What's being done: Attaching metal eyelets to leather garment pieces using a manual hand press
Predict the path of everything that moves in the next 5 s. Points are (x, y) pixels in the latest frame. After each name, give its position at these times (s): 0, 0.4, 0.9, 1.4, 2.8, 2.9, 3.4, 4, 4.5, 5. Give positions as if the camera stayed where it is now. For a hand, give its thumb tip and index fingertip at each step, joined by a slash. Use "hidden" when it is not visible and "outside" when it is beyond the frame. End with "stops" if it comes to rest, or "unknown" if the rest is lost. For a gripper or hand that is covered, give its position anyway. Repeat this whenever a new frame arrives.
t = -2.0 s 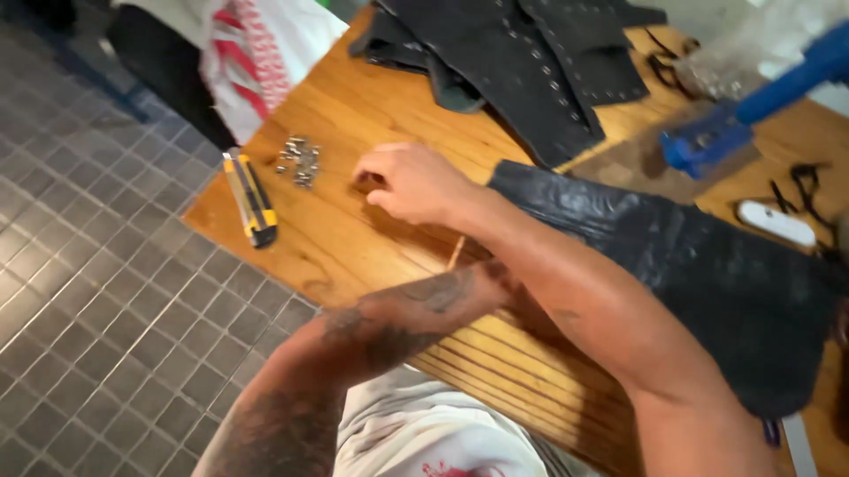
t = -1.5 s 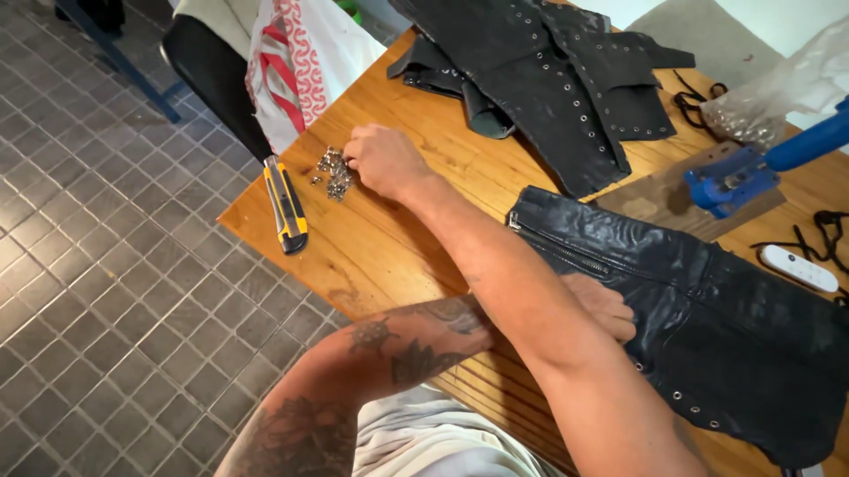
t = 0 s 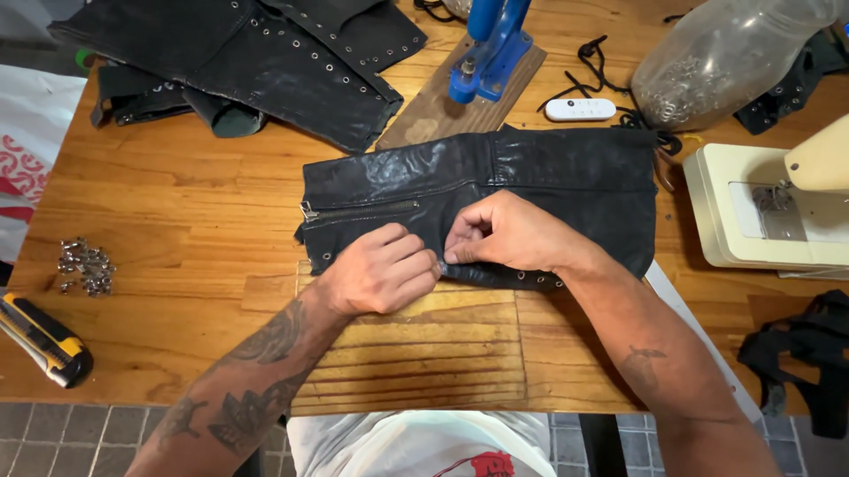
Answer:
black leather piece with zipper: (484, 189) (485, 180) (484, 183) (475, 192) (483, 187) (484, 188) (480, 185) (486, 177) (488, 138) (485, 137)
small metal eyelet: (442, 264) (448, 244) hidden hidden hidden hidden hidden hidden hidden hidden
left hand: (437, 278)/(428, 274) (442, 263)/(447, 247) (438, 255)/(437, 241) (434, 243)/(428, 229) (437, 245)/(439, 237) (437, 245)/(438, 239) (437, 239)/(440, 228) (460, 134)/(463, 142) (457, 59)/(448, 68) (462, 62)/(453, 66)
right hand: (449, 261)/(451, 253) (449, 251)/(452, 233) (447, 245)/(446, 234) (448, 250)/(444, 236) (450, 243)/(456, 237) (450, 240)/(456, 236) (449, 234)/(451, 234) (478, 142)/(481, 142) (477, 59)/(480, 60) (481, 64)/(484, 63)

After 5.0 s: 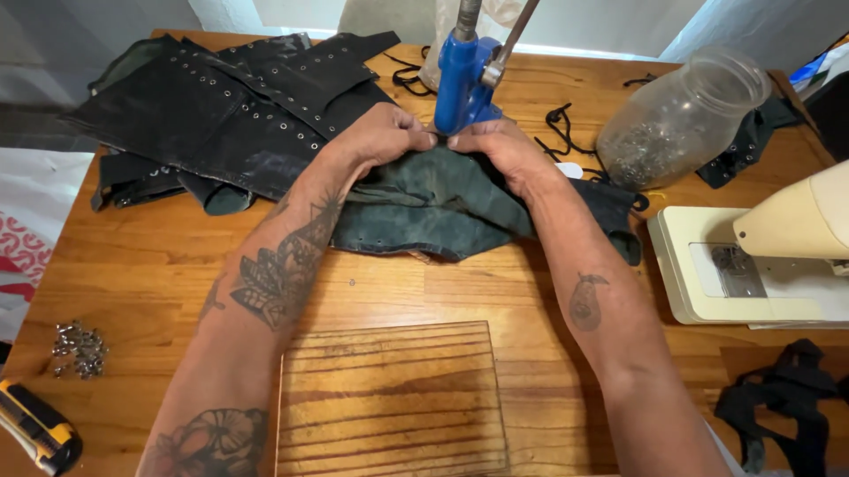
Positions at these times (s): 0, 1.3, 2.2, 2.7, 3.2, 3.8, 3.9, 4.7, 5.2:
black leather piece with zipper: (458, 205) (466, 221) (460, 207) (459, 208) (476, 234) (472, 260) (472, 257) (465, 262) (473, 262)
blue hand press: (462, 82) (462, 82) (462, 82) (462, 82) (462, 108) (452, 151) (452, 149) (455, 157) (459, 171)
left hand: (434, 139)/(426, 141) (429, 181)/(427, 166) (442, 146)/(434, 131) (439, 151)/(445, 128) (454, 176)/(452, 154) (439, 213)/(438, 191) (441, 215)/(441, 193) (444, 215)/(442, 201) (446, 215)/(442, 201)
right hand: (448, 145)/(451, 143) (439, 176)/(444, 139) (452, 141)/(456, 144) (449, 149)/(455, 147) (461, 175)/(460, 167) (446, 209)/(448, 199) (450, 206)/(449, 197) unknown

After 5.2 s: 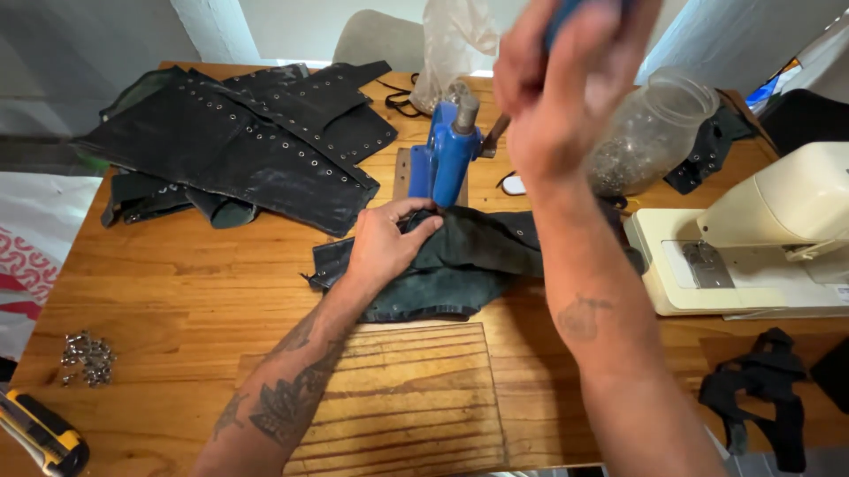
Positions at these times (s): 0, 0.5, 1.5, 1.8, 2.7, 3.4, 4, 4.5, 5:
black leather piece with zipper: (464, 262) (458, 268) (462, 261) (461, 263) (453, 268) (466, 289) (470, 284) (477, 284) (486, 284)
blue hand press: (448, 156) (469, 163) (444, 162) (444, 153) (445, 164) stops
left hand: (438, 219)/(434, 208) (440, 224)/(436, 206) (438, 223)/(435, 208) (436, 220)/(433, 204) (416, 323)/(409, 305) (97, 374)/(96, 377) (99, 361)/(103, 350) (226, 273)/(226, 257) (420, 220)/(422, 208)
right hand: (595, 30)/outside (612, 187)/(517, 137) (588, 59)/(523, 55) (485, 20)/(474, 7) (437, 297)/(438, 286) (434, 358)/(438, 352) (454, 354)/(466, 358) stops

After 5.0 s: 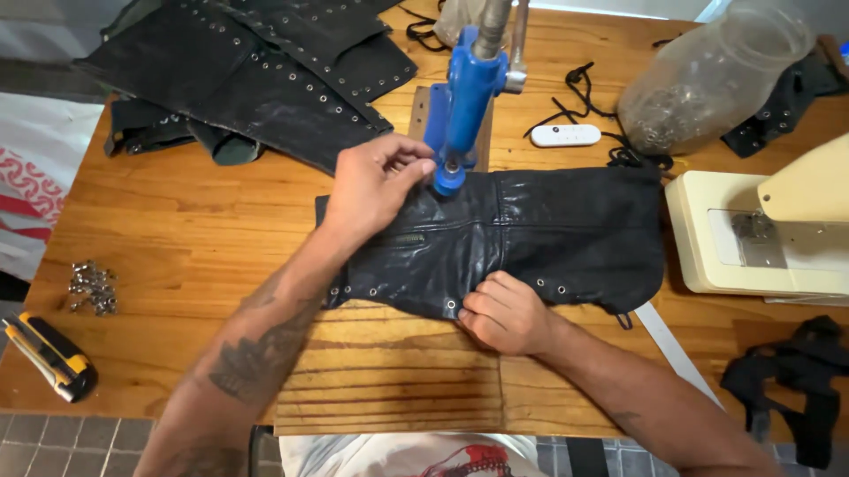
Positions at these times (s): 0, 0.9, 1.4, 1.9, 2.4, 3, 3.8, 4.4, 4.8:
black leather piece with zipper: (496, 241) (499, 238) (500, 243) (490, 239) (490, 227) (492, 239) (487, 220) stops
small metal eyelet: (432, 160) (452, 154) (449, 153) hidden hidden hidden hidden hidden hidden
left hand: (430, 166)/(433, 152) (451, 158)/(453, 152) (446, 159)/(445, 144) (425, 320)/(409, 281) (428, 264)/(432, 254) (441, 215)/(447, 220) (443, 155)/(447, 153) (444, 159)/(445, 151) (446, 165)/(447, 152)
right hand: (458, 313)/(465, 319) (458, 314)/(465, 318) (459, 313)/(466, 319) (440, 308)/(432, 292) (450, 266)/(450, 262) (459, 209)/(460, 211) (465, 158)/(470, 159) (460, 158)/(467, 163) (456, 158)/(462, 161)

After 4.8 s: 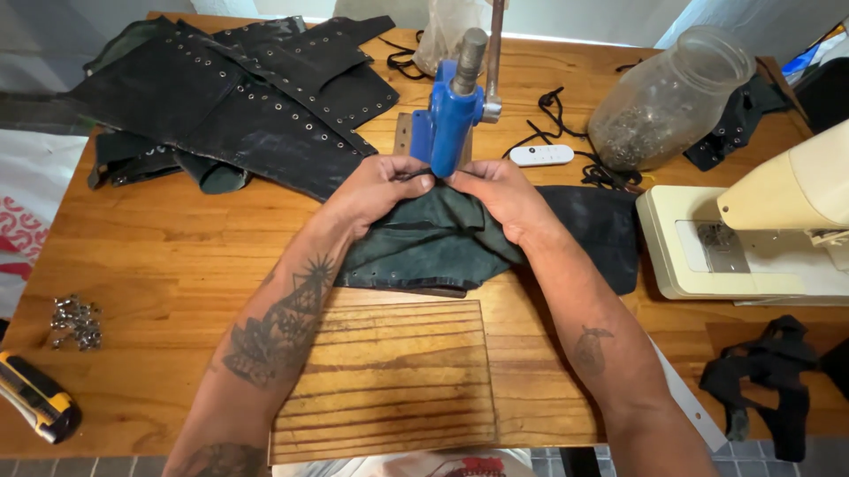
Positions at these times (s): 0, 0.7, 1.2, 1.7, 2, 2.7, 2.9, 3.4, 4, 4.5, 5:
blue hand press: (448, 122) (448, 122) (448, 122) (448, 122) (448, 122) (448, 122) (448, 122) (448, 122) (437, 126) (420, 132) (413, 134)
right hand: (442, 177)/(448, 180) (437, 178)/(444, 175) (451, 186)/(454, 181) (442, 180)/(443, 177) (451, 185)/(455, 183) (446, 186)/(452, 178) (445, 185)/(451, 178) (534, 46)/(514, 35) outside (586, 180)/(533, 136) outside

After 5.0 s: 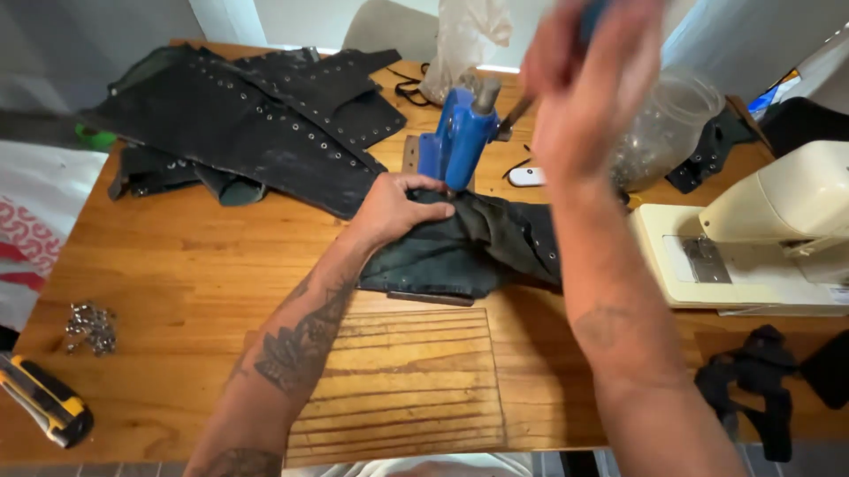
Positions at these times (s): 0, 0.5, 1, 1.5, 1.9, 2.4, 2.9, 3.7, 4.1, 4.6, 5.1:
blue thread snips: hidden hidden (600, 323) (600, 323) (600, 323) (622, 338) (639, 349) (456, 247) (456, 252) (447, 257) (483, 241)
small metal eyelet: hidden hidden (441, 250) (423, 284) stops
left hand: (451, 210)/(446, 191) (452, 212)/(449, 166) (419, 260)/(420, 249) (415, 287)/(409, 286) (419, 294)/(427, 284) (419, 291)/(421, 283) (418, 283)/(406, 292) (411, 308)/(415, 297) (411, 303)/(413, 295) (413, 304)/(411, 296) (408, 296)/(412, 291)
right hand: (625, 19)/(568, 26) (495, 137)/(482, 133) (465, 263)/(485, 276) (455, 300)/(456, 304) (439, 324)/(447, 308) (590, 325)/(612, 310) (643, 359)/(643, 349) (442, 254)/(436, 247) (441, 256)/(435, 254) (431, 261)/(426, 260) (471, 231)/(462, 251)

